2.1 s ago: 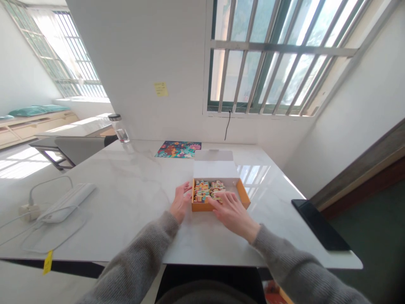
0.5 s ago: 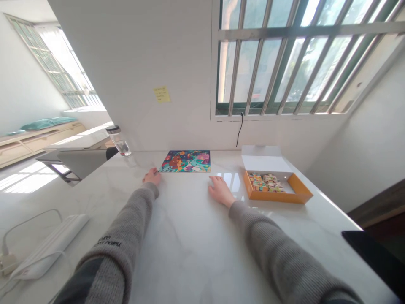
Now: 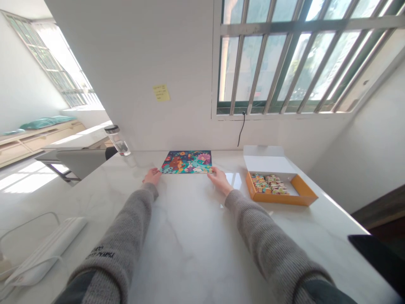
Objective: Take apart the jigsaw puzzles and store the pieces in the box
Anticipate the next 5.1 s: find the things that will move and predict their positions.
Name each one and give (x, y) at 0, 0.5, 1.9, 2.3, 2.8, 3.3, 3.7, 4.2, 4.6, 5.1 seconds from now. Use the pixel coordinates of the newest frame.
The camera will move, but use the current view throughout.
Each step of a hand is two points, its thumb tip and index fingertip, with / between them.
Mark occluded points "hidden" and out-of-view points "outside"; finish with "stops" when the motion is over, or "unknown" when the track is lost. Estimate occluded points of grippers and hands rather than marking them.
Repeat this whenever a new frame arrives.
colorful animal jigsaw puzzle: (187, 162) (194, 184) (220, 243) (226, 256) (227, 251) (232, 258) (243, 266) stops
stack of jigsaw pieces: hidden hidden hidden hidden hidden hidden hidden (195, 213) (195, 208) (227, 223)
left hand: (161, 173)/(158, 170) (161, 202)/(158, 198) (183, 203)/(186, 199) (186, 211)/(189, 206) (184, 209)/(187, 204) (192, 211)/(194, 206) (196, 216)/(192, 208) (195, 213)/(197, 207) (196, 209)/(193, 196) (234, 230)/(226, 226)
right hand: (210, 175)/(210, 169) (231, 206)/(225, 203) (276, 288)/(274, 278) outside/(290, 301) (266, 208)/(262, 193) (250, 222)/(246, 212) (248, 222)/(246, 212) (250, 222)/(245, 213) (252, 219)/(246, 210) (270, 214)/(261, 208)

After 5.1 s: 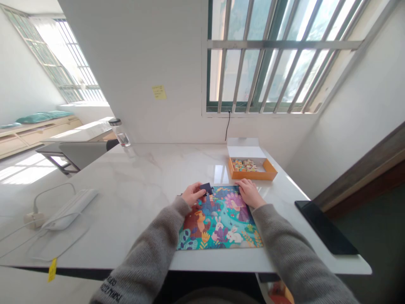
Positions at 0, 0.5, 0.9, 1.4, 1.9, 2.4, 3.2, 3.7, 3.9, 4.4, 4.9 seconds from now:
stack of jigsaw pieces: (205, 188) (208, 194) (209, 193) (209, 192) (210, 193) (213, 192) (212, 197) stops
left hand: (209, 191)/(205, 192) (211, 195)/(206, 196) (211, 194)/(207, 195) (212, 194)/(207, 195) (211, 193)/(209, 196) (213, 195)/(209, 195) (213, 201)/(210, 203) (213, 201)/(211, 203) (212, 201)/(211, 202) (209, 205)/(212, 200) (210, 201)/(210, 201)
right hand: (241, 187)/(235, 184) (235, 189)/(233, 185) (239, 185)/(234, 181) (239, 181)/(234, 178) (226, 187)/(225, 184) (220, 190)/(222, 192) (225, 192)/(224, 185) (223, 190)/(225, 189) (229, 183)/(232, 187) (218, 201)/(223, 203) (218, 190)/(217, 186)

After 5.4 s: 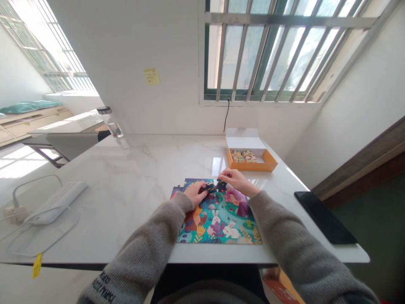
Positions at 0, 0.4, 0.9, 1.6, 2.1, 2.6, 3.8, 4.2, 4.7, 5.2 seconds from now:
colorful animal jigsaw puzzle: (215, 211) (215, 211) (215, 211) (215, 211) (215, 211) (215, 211) (211, 214) (205, 215) stops
right hand: (219, 176)/(220, 180) (222, 172)/(220, 176) (216, 183)/(215, 184) (215, 178)/(218, 182) (213, 180)/(215, 184) (217, 189)/(214, 184) (215, 187)/(212, 182) (212, 188)/(209, 183) (216, 210)/(218, 199) (217, 183)/(223, 182)

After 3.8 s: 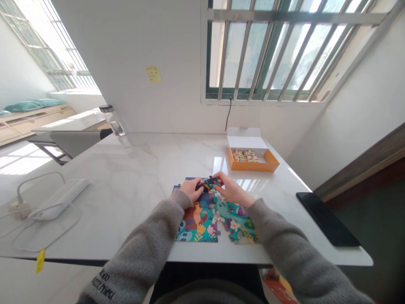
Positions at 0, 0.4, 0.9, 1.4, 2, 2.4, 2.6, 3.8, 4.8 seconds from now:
right hand: (216, 187)/(213, 182) (213, 187)/(210, 182) (217, 209)/(219, 199) (218, 182)/(224, 181) (218, 184)/(220, 185) (218, 183)/(220, 186) (220, 181)/(222, 185) (220, 200)/(218, 191) (214, 183)/(213, 179)

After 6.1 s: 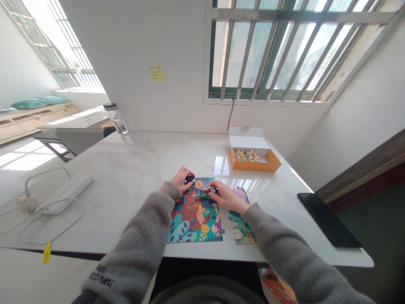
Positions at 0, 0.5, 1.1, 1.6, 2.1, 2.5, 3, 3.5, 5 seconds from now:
stack of jigsaw pieces: (209, 190) (213, 184) (217, 177) (213, 182) (219, 178) (211, 181) (212, 186) (211, 186) (208, 187)
left hand: (192, 183)/(194, 177) (194, 170)/(189, 172) (208, 181)/(201, 182) (210, 185)/(206, 185) (208, 199)/(207, 191) (211, 187)/(202, 183) (179, 197)/(178, 187) (179, 198)/(175, 187) (203, 194)/(201, 185)
right hand: (210, 193)/(208, 189) (213, 186)/(212, 183) (220, 176)/(220, 175) (215, 183)/(212, 180) (220, 178)/(219, 174) (214, 184)/(211, 180) (213, 189)/(210, 181) (213, 190)/(209, 182) (213, 193)/(207, 183)

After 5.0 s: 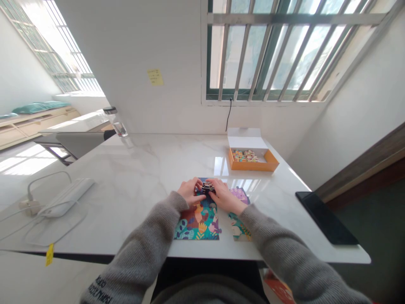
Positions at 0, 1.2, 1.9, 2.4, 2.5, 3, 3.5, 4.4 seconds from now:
stack of jigsaw pieces: (206, 187) (207, 187) (207, 188) (211, 181) (211, 182) (208, 187) (212, 187) (207, 188)
left hand: (202, 194)/(200, 186) (180, 195)/(180, 196) (182, 171)/(183, 171) (199, 177)/(199, 177) (202, 181)/(204, 181) (204, 187)/(207, 187) (192, 200)/(192, 189) (205, 190)/(200, 187)
right hand: (211, 193)/(206, 183) (212, 192)/(206, 183) (212, 192)/(206, 183) (215, 183)/(212, 174) (214, 184)/(211, 176) (209, 191)/(205, 178) (213, 189)/(208, 177) (207, 189)/(203, 178)

